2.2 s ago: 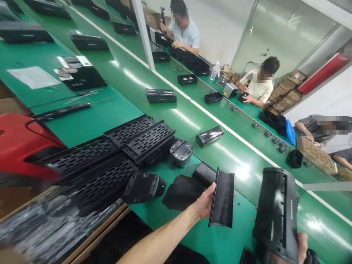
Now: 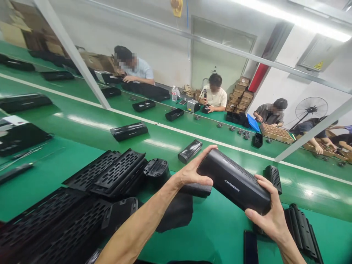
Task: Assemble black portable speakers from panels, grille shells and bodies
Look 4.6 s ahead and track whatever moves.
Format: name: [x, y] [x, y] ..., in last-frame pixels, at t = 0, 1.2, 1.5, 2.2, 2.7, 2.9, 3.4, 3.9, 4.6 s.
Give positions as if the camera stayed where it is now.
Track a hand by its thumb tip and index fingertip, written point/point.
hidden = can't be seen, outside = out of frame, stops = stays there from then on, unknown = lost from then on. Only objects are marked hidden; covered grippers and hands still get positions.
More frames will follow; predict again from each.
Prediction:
black speaker body with logo: [235, 181] [233, 188] [232, 190] [236, 194] [230, 198] [232, 203] [230, 218] [228, 230] [237, 216]
cloth-lined black grille panel: hidden hidden hidden hidden hidden hidden [227, 224] [229, 232] hidden
left hand: [212, 184]/[216, 146] [206, 181]/[215, 158] [212, 189]/[219, 168] [217, 196]/[215, 166] [214, 193]/[213, 172] [214, 202]/[215, 177] [214, 210]/[215, 185] [217, 214]/[219, 194] [229, 204]/[232, 209]
right hand: [247, 206]/[257, 182] [254, 212]/[270, 173] [238, 201]/[245, 174] [250, 206]/[259, 186] [245, 212]/[253, 192] [249, 215]/[252, 197] [247, 223]/[244, 215] [244, 236]/[236, 239] [237, 219]/[248, 211]

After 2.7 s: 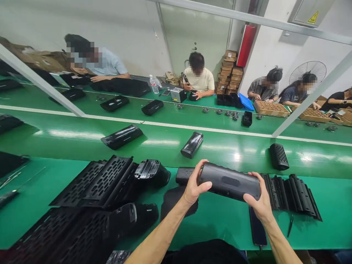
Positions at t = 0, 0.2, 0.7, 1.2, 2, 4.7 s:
black speaker body with logo: [229, 183] [231, 187] [231, 199] [230, 208] [236, 190] [244, 148]
cloth-lined black grille panel: hidden hidden [229, 204] [232, 209] hidden [246, 147]
left hand: [210, 183]/[207, 161] [211, 191]/[211, 165] [214, 197]/[213, 172] [218, 200]/[218, 180] [230, 185]/[235, 189] [190, 202]/[188, 211]
right hand: [245, 193]/[251, 172] [249, 194]/[251, 176] [249, 201]/[246, 193] [248, 211]/[241, 214] [240, 198]/[250, 188] [252, 152]/[255, 152]

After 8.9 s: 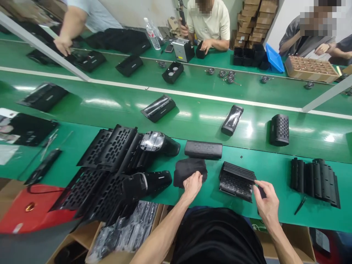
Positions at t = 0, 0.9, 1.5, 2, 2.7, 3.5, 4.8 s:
black mesh cloth sheet: [190, 172] [191, 174] [207, 189] [237, 185] [240, 189] [241, 187] [239, 181]
left hand: [201, 177]/[200, 179] [207, 191]/[206, 194] [194, 183]/[197, 174] [224, 177]/[224, 173] [226, 175]/[221, 178] [225, 174]/[222, 174] [220, 179]/[220, 168]
right hand: [256, 187]/[255, 183] [203, 182]/[203, 187] [220, 185]/[219, 181] [252, 185]/[258, 185] [256, 184]/[255, 185] [256, 182]/[257, 186] [261, 179]/[258, 176]

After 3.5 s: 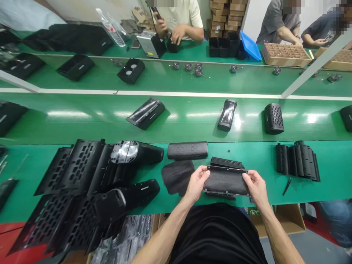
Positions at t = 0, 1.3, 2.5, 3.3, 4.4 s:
black perforated grille panel: [227, 181] [223, 176] [221, 170] [224, 170] [224, 165]
black mesh cloth sheet: [227, 182] [224, 178] [224, 172] [225, 172] [225, 167]
left hand: [211, 171]/[209, 171] [205, 177]/[205, 165] [206, 175]/[205, 162] [209, 173]/[208, 162] [215, 170]/[212, 158]
right hand: [243, 173]/[245, 176] [246, 170]/[245, 167] [238, 170]/[243, 159] [231, 171]/[245, 154] [231, 167]/[248, 148]

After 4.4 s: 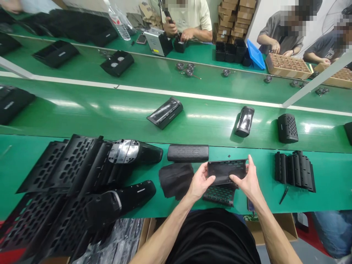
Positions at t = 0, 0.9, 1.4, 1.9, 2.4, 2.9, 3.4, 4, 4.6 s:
black perforated grille panel: [227, 172] [228, 168] [227, 169] [227, 169] [227, 171] [226, 171] [225, 174] [217, 175] [201, 147]
black mesh cloth sheet: [226, 173] [226, 170] [227, 171] [227, 171] [227, 172] [226, 172] [225, 174] [217, 175] [201, 147]
black speaker body with logo: [245, 122] [245, 122] [245, 122] [245, 122] [245, 122] [245, 122] [245, 122] [245, 122] [242, 106]
left hand: [216, 176]/[213, 163] [219, 171]/[216, 161] [213, 165]/[213, 163] [212, 163]/[211, 164] [211, 168]/[212, 163] [210, 171]/[211, 163] [198, 161]/[209, 166] [212, 159]/[223, 168] [191, 139]/[212, 138]
right hand: [231, 173]/[249, 155] [231, 169]/[247, 150] [243, 161]/[241, 162] [243, 160]/[242, 164] [246, 160]/[242, 162] [244, 160]/[240, 161] [243, 158]/[238, 159] [243, 139]/[242, 140] [241, 117]/[248, 116]

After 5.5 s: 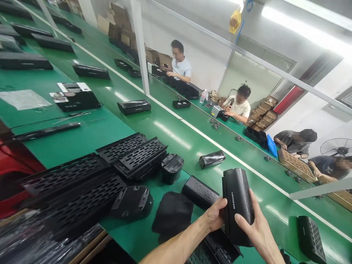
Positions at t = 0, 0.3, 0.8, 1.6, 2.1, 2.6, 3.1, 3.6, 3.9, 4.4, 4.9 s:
black perforated grille panel: [225, 205] [227, 212] hidden hidden hidden hidden hidden hidden hidden hidden [242, 239]
black speaker body with logo: [238, 206] [238, 210] [245, 200] [267, 220] [266, 214] [255, 211] [264, 221] [270, 224] [264, 221] [263, 229] [253, 231]
left hand: [227, 201]/[238, 196] [229, 203]/[241, 202] [237, 198]/[239, 192] [240, 214]/[251, 174] [235, 199]/[241, 172] [248, 226]/[246, 184] [238, 218]/[238, 184] [238, 218]/[240, 185] [236, 212]/[238, 185] [240, 221]/[240, 188] [234, 210]/[231, 189]
right hand: [238, 214]/[249, 189] [239, 217]/[249, 191] [240, 225]/[268, 212] [271, 247]/[283, 222] [274, 250]/[299, 220] [250, 228]/[260, 199] [271, 245]/[284, 220] [274, 252]/[285, 229] [268, 246]/[279, 226] [270, 251]/[279, 231] [267, 249]/[270, 231]

